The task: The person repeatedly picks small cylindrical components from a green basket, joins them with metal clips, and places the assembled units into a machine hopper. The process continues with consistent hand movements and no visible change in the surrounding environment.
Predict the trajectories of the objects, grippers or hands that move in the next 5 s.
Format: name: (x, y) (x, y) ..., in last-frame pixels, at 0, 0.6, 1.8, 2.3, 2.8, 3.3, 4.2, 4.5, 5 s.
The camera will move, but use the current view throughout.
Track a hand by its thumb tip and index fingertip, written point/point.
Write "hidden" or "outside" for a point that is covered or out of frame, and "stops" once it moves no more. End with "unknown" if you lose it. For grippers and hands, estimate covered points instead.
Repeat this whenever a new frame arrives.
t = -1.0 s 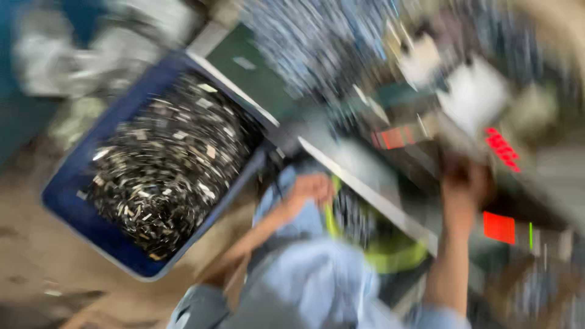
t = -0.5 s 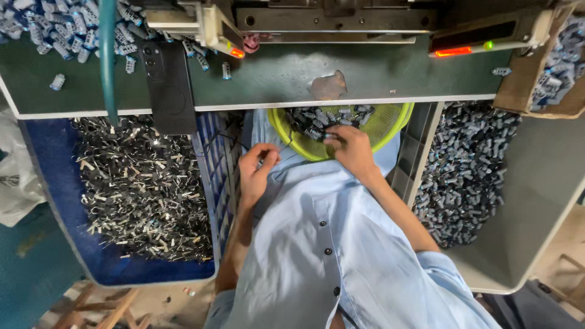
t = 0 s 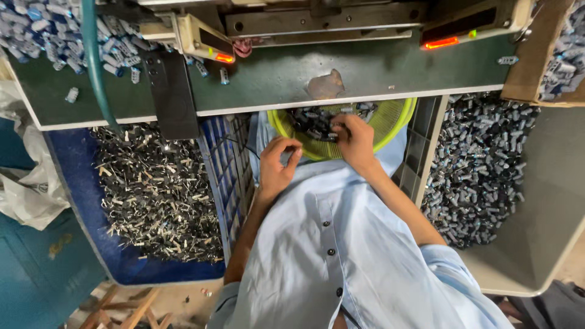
small grey-blue cylindrical component: (336, 129) (344, 129) (359, 73) hidden hidden hidden hidden hidden hidden
small grey-blue cylindrical component: hidden hidden hidden (305, 138) (319, 136) (327, 125) hidden hidden hidden
small grey-blue cylindrical component: hidden hidden hidden hidden hidden hidden (282, 131) (289, 126) (312, 129)
left hand: (305, 145)/(303, 140) (315, 110)/(325, 87) (309, 109)/(315, 94) (315, 139)/(319, 125) (320, 140)/(310, 123) (309, 138)/(316, 128) (284, 129)/(286, 124) (289, 122)/(290, 117) (298, 149)/(301, 135)
right hand: (330, 119)/(329, 110) (341, 123)/(346, 114) (355, 74)/(377, 61) outside (332, 133)/(324, 130) (323, 124)/(336, 115) outside outside (317, 125)/(320, 119)

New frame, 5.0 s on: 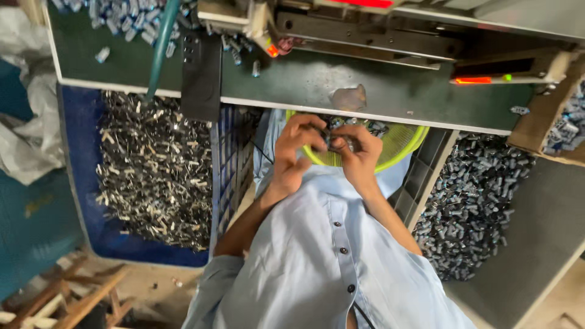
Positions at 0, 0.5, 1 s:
small grey-blue cylindrical component: (328, 138) (342, 140) (360, 120)
left hand: (313, 154)/(319, 141) (327, 148)/(333, 140) (245, 154)/(276, 169)
right hand: (332, 135)/(336, 130) (339, 145)/(355, 139) (362, 120)/(374, 116)

